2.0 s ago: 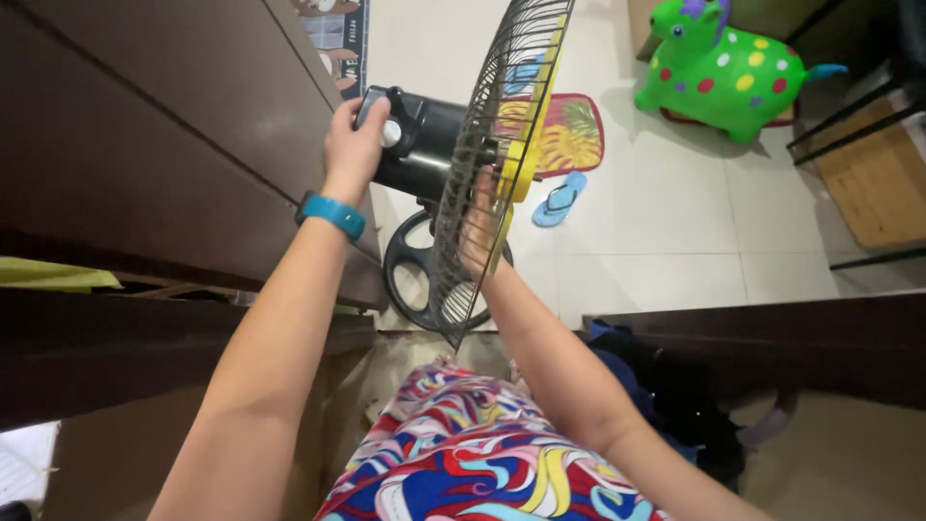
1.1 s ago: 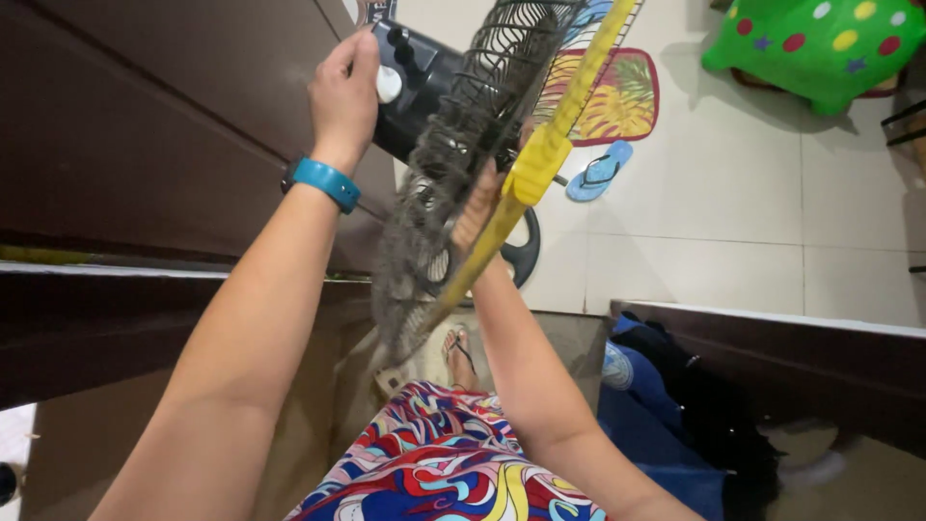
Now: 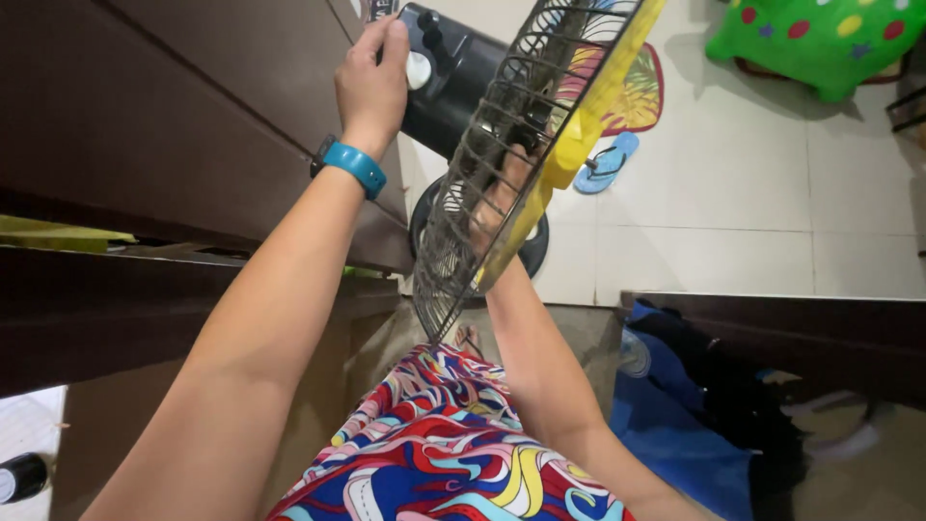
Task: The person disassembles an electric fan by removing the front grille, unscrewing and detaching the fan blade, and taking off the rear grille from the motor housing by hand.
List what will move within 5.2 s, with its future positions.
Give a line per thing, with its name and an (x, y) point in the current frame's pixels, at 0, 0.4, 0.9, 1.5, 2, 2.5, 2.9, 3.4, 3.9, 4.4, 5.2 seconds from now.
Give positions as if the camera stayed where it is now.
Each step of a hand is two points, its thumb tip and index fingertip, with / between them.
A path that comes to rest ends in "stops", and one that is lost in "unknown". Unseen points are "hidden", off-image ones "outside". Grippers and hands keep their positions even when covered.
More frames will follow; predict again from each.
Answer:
black pedestal fan with wire grille: (475, 113) (480, 106) (481, 128) (457, 156) (452, 146) (444, 158) (453, 159) (451, 164) (450, 158) (459, 151) (447, 156)
yellow three-blade fan propeller: (572, 148) (568, 143) (552, 148) (539, 171) (528, 169) (516, 180) (527, 184) (525, 195) (530, 184) (532, 186) (523, 195)
left hand: (396, 25)/(392, 16) (397, 15)/(397, 7) (363, 193)/(372, 188) (488, 288)/(486, 257) (480, 201)/(490, 180) (469, 197)/(474, 170) (480, 205)/(486, 183) (475, 207)/(485, 184) (486, 181)/(491, 167) (482, 181)/(485, 172) (482, 197)/(490, 183)
right hand: (499, 168)/(487, 144) (490, 228)/(489, 203) (540, 157)/(537, 138) (520, 135)/(501, 100) (509, 147)/(502, 112) (502, 148)/(483, 130) (507, 159)/(499, 133) (489, 180)/(489, 151) (499, 149)/(490, 144) (525, 152)/(513, 136) (493, 174)/(488, 150)

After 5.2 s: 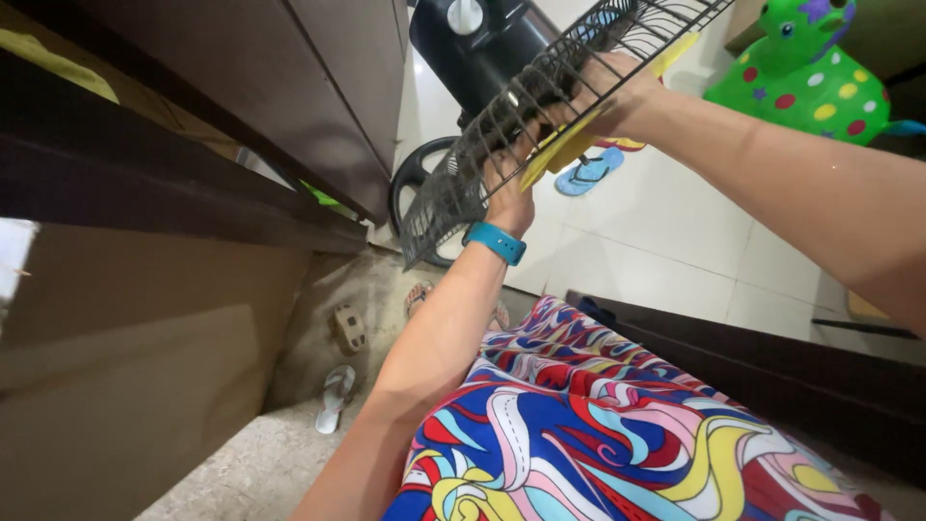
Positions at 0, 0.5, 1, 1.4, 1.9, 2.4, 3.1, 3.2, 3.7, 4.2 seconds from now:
black pedestal fan with wire grille: (509, 90) (515, 90) (504, 105) (493, 113) (489, 124) (476, 147) (493, 169) (494, 175) (498, 184) (496, 186)
yellow three-blade fan propeller: (569, 145) (567, 146) (553, 173) (517, 191) (516, 199) (486, 228) (507, 256) (506, 260) (513, 266) (510, 267)
left hand: (533, 137)/(538, 129) (545, 132)/(540, 121) (528, 158)/(521, 159) (492, 160)/(487, 191) (497, 173)/(496, 186) (474, 261)/(456, 219) (497, 279)/(474, 239) (499, 286)/(477, 247) (500, 287)/(481, 253) (503, 292)/(485, 254)
right hand: (550, 116)/(548, 95) (578, 119)/(575, 108) (567, 144)/(565, 137) (545, 166)/(531, 162) (545, 161)/(547, 174) (517, 219)/(517, 208) (522, 268)/(542, 237) (522, 271)/(540, 239) (522, 285)/(544, 244) (520, 283)/(543, 246)

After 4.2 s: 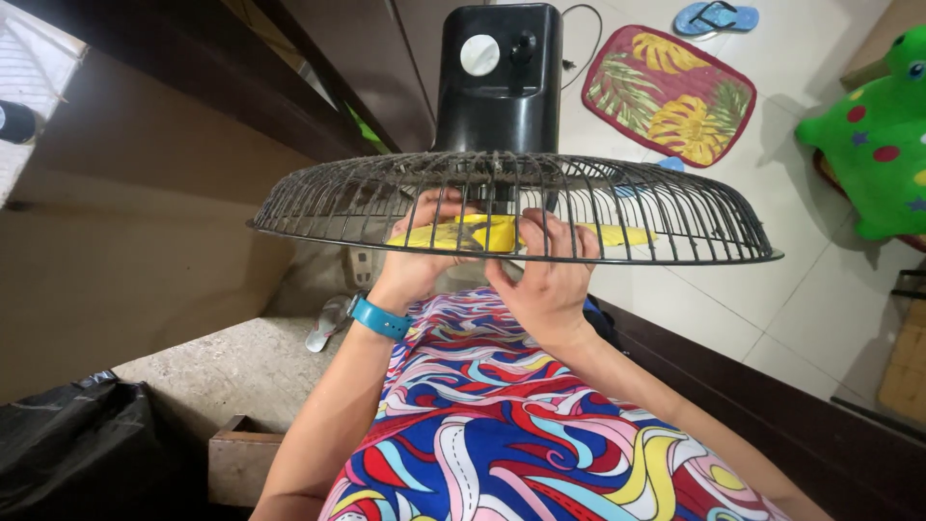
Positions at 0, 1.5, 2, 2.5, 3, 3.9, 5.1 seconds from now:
black pedestal fan with wire grille: (496, 148) (494, 101) (493, 93) (496, 85) (495, 61) (506, 64) outside
yellow three-blade fan propeller: (489, 234) (491, 191) (490, 188) (493, 185) (493, 160) (504, 156) outside
left hand: (478, 257)/(470, 215) (473, 218)/(457, 162) (473, 216)/(465, 175) (477, 209)/(474, 178) (476, 182)/(475, 152) (457, 156)/(448, 131) outside
right hand: (495, 253)/(523, 223) (550, 164)/(552, 160) (534, 160)/(541, 161) (537, 155)/(537, 149) (495, 175)/(523, 149) (708, 153)/(709, 142) (608, 89)/(629, 52)

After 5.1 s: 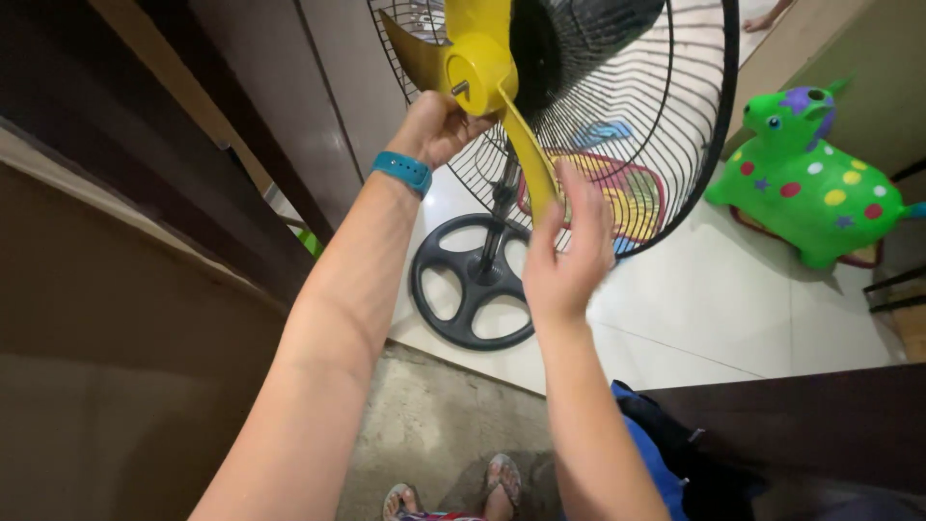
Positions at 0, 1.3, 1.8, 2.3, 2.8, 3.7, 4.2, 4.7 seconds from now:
black pedestal fan with wire grille: (543, 65) (553, 104) (557, 121) (553, 119) (547, 130) (508, 131) (485, 145) (493, 166)
yellow three-blade fan propeller: (479, 75) (496, 133) (513, 140) (489, 142) (469, 149) (446, 184) (431, 205) (434, 236)
left hand: (462, 94)/(486, 87) (464, 130)/(463, 92) (536, 162)/(484, 104) (517, 163)/(474, 113) (483, 172)/(449, 121) (464, 141)/(464, 137) (427, 181)/(429, 168) (434, 202)/(429, 207)
right hand: (557, 201)/(569, 166) (544, 157)/(543, 133) (556, 156)/(552, 147) (532, 147)/(526, 117) (525, 198)/(523, 172) (508, 169)/(484, 180) (462, 199)/(453, 202) (461, 243)/(450, 247)

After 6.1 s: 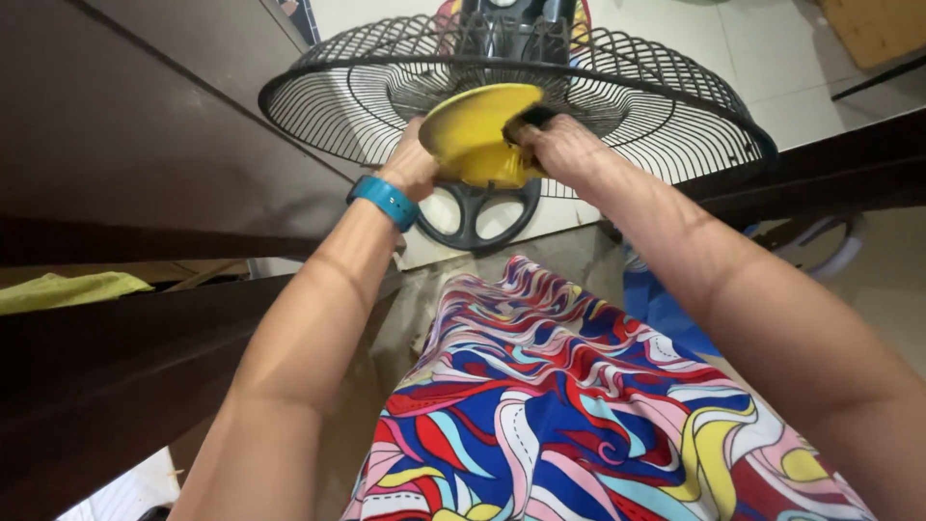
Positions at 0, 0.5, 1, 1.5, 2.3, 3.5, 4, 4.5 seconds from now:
black pedestal fan with wire grille: (509, 69) (514, 69) (517, 74) (503, 79) (505, 93) (498, 74) (510, 70) (520, 58)
left hand: (463, 132)/(464, 134) (472, 136)/(477, 131) (510, 130)/(503, 135) (491, 136)/(492, 132) (475, 142)/(484, 154) (462, 144)/(472, 138) (468, 134)/(472, 125) (461, 125)/(468, 119)
right hand: (532, 146)/(513, 142) (541, 160)/(522, 144) (537, 163)/(532, 140) (522, 167)/(513, 127) (527, 160)/(519, 156) (555, 142)/(557, 151) (532, 155)/(512, 135) (565, 223)/(560, 220)

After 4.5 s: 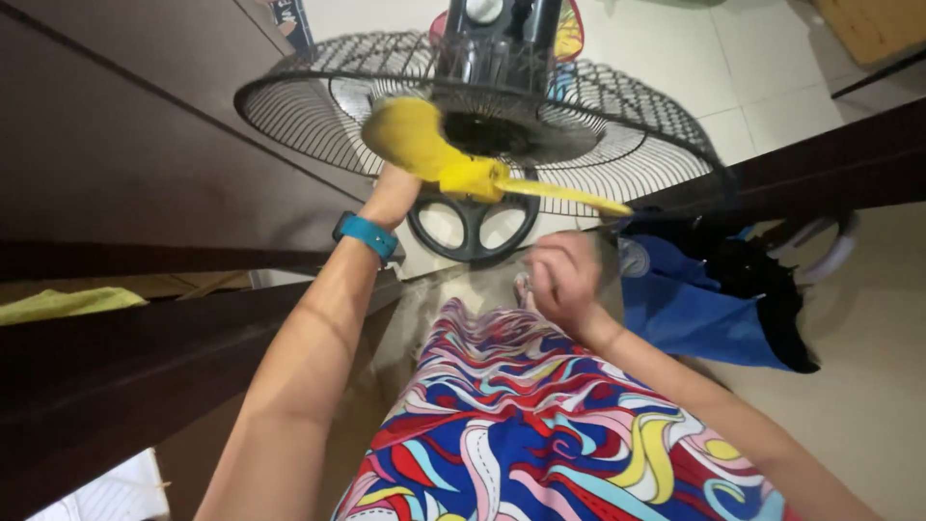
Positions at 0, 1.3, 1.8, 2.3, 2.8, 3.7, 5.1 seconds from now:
black pedestal fan with wire grille: (492, 90) (491, 87) (493, 97) (497, 96) (486, 106) (478, 109) (456, 99)
yellow three-blade fan propeller: (472, 178) (487, 167) (484, 181) (486, 184) (477, 189) (466, 195) (452, 178)
left hand: (438, 157)/(445, 150) (488, 143)/(457, 135) (488, 138)/(466, 156) (466, 148)/(459, 155) (444, 181)/(447, 177) (428, 183)/(426, 186) (320, 188)/(276, 193)
right hand: (540, 253)/(535, 250) (526, 150)/(489, 147) (514, 145)/(490, 147) (515, 157)/(495, 169) (514, 176)/(499, 166) (504, 170)/(491, 180) (602, 234)/(594, 229)

